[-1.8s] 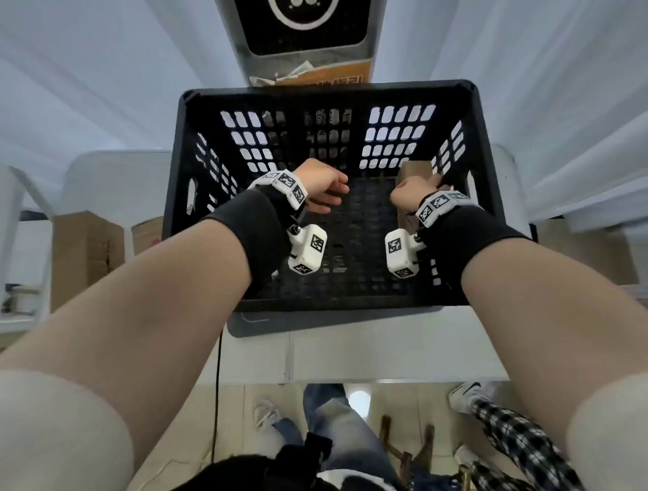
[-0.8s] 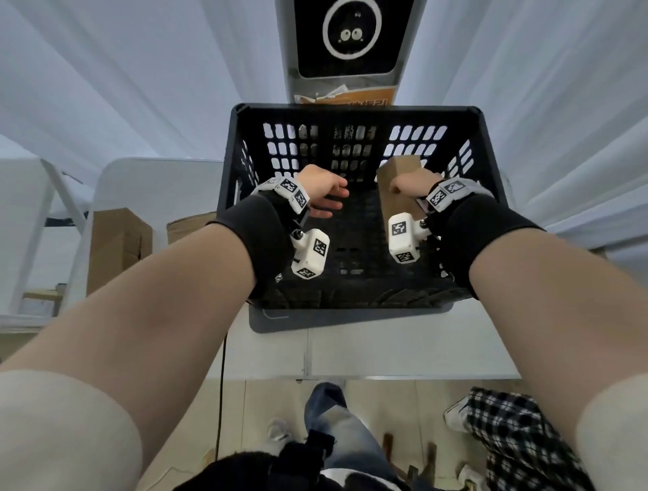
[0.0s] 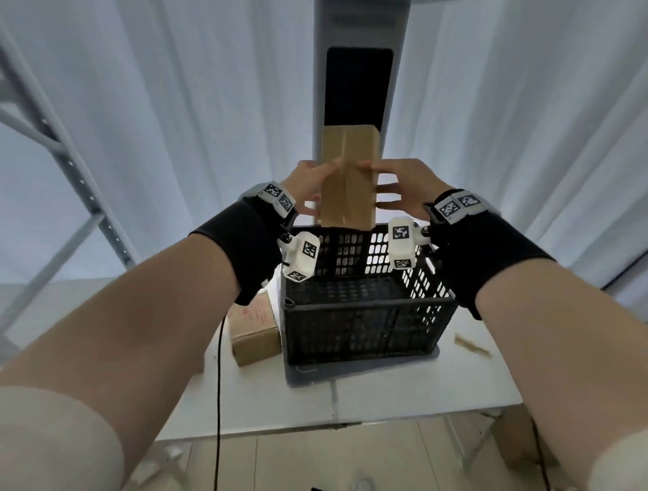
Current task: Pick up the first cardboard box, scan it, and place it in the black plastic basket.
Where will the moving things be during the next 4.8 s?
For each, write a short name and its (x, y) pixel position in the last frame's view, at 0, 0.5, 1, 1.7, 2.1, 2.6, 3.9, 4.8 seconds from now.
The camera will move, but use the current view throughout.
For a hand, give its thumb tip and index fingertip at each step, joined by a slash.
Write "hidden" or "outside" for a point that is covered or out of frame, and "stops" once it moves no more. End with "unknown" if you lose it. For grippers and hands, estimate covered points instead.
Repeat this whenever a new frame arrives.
small cardboard box with white label: (349, 178) (379, 57) outside outside outside (451, 19) (395, 204) (381, 259)
left hand: (344, 160)/(326, 169) (361, 54)/(352, 44) outside outside outside outside (382, 197)/(379, 187) (372, 246)/(369, 247)
right hand: (367, 166)/(358, 168) (436, 38)/(416, 45) outside outside outside outside (421, 199)/(412, 195) (394, 244)/(396, 245)

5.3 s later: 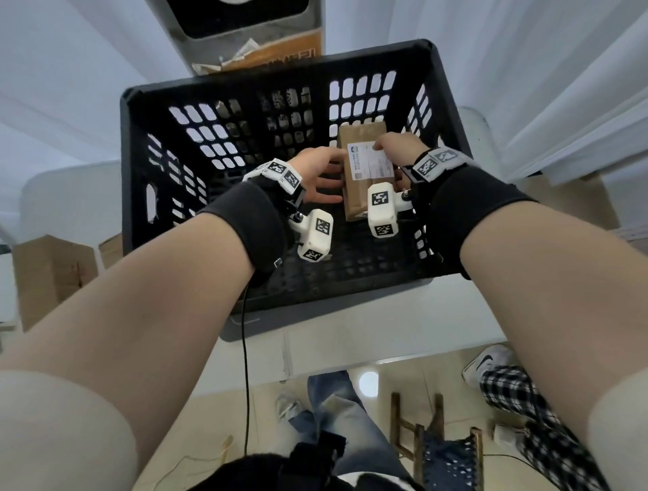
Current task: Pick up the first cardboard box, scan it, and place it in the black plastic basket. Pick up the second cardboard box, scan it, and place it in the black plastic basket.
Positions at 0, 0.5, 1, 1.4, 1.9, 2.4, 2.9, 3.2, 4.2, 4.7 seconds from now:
small cardboard box with white label: (367, 169) (370, 173) (359, 187) stops
wide cardboard box with pink stamp: (111, 250) (111, 250) (111, 250) (111, 250) (111, 250) (111, 250) (102, 278) (123, 271) outside outside
left hand: (350, 155)/(350, 162) (341, 150)/(344, 158) (293, 132)/(301, 136) (198, 146)/(210, 152) outside outside (56, 262)/(60, 264) (77, 270)/(90, 268) outside outside
right hand: (376, 148)/(378, 152) (382, 145)/(387, 148) (318, 125)/(314, 129) (220, 138)/(225, 137) (33, 138)/(27, 143) (3, 195)/(50, 188) (121, 240)/(134, 236) (146, 259)/(156, 255) outside outside

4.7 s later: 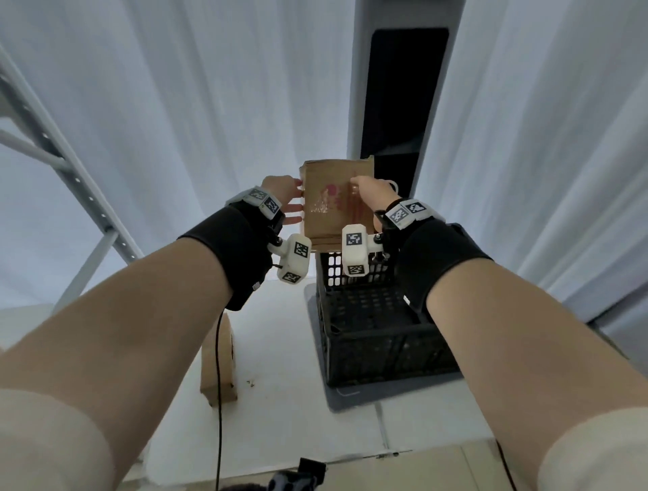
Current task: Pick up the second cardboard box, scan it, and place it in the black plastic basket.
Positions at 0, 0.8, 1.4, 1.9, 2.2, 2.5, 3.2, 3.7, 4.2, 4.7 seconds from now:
wide cardboard box with pink stamp: (337, 202) (605, 101) outside outside outside outside outside outside outside outside
left hand: (293, 187)/(308, 186) (514, 73)/(547, 68) outside outside outside outside outside outside outside outside/(535, 9)
right hand: (349, 180)/(351, 188) (613, 70)/(565, 83) outside outside outside outside outside outside outside outside

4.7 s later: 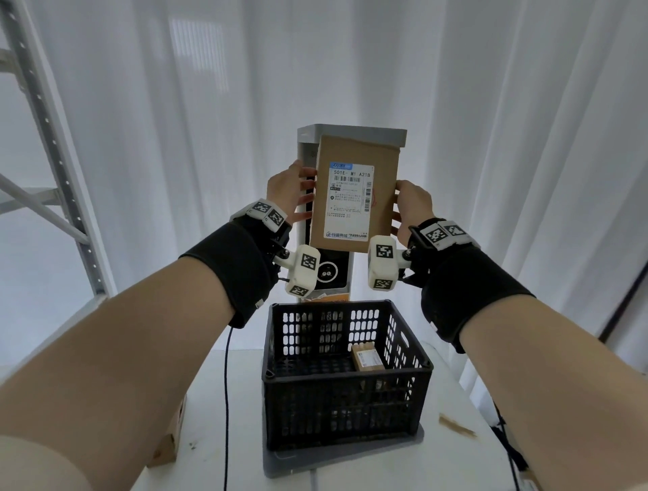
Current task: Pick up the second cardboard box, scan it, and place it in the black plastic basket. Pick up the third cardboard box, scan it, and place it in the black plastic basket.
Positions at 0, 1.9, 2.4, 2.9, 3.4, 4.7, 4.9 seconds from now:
wide cardboard box with pink stamp: (354, 193) (337, 342) (333, 360) (334, 364) (334, 357) stops
left hand: (305, 165)/(321, 176) (324, 326)/(324, 327) (323, 340)/(321, 346) (324, 346)/(323, 348) (322, 340)/(319, 343) (189, 338)/(193, 340) (171, 361)/(174, 367)
right hand: (393, 188)/(390, 190) (357, 329)/(354, 332) (351, 340)/(351, 348) (350, 345)/(351, 353) (347, 338)/(349, 345) (217, 331)/(214, 336) (211, 350)/(207, 355)

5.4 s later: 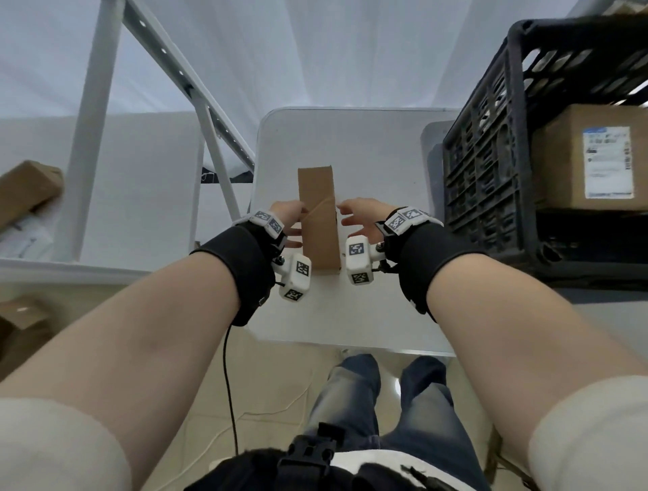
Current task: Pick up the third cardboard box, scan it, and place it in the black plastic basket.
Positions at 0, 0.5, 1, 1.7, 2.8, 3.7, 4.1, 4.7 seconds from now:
long narrow cardboard box with red-printed tape: (319, 219) (363, 180) (543, 25) hidden hidden hidden hidden hidden
left hand: (307, 215)/(312, 216) (338, 179)/(346, 171) (515, 20)/outside unknown
right hand: (335, 205)/(335, 214) (381, 152)/(377, 170) outside unknown

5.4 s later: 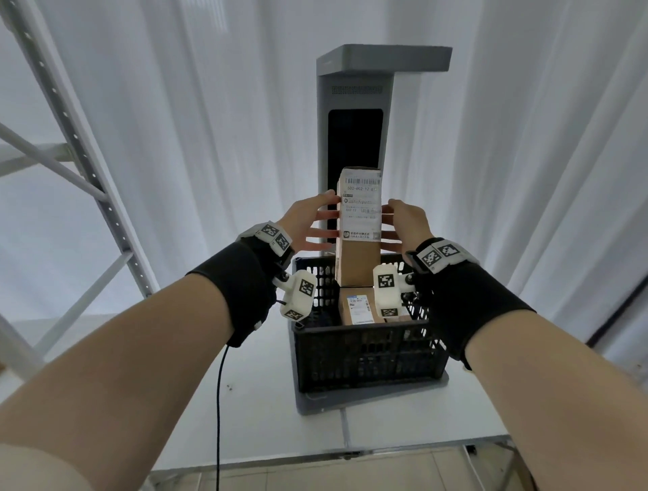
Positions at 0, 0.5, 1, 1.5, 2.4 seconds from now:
long narrow cardboard box with red-printed tape: (358, 227) (346, 245) (333, 278) (330, 297) (329, 303)
left hand: (337, 192)/(344, 202) (330, 221)/(336, 231) (330, 256)/(328, 269) (327, 277)/(328, 292) (327, 285)/(327, 295)
right hand: (389, 204)/(375, 212) (365, 230)/(357, 236) (348, 264)/(341, 270) (335, 279)/(331, 288) (334, 283)/(333, 295)

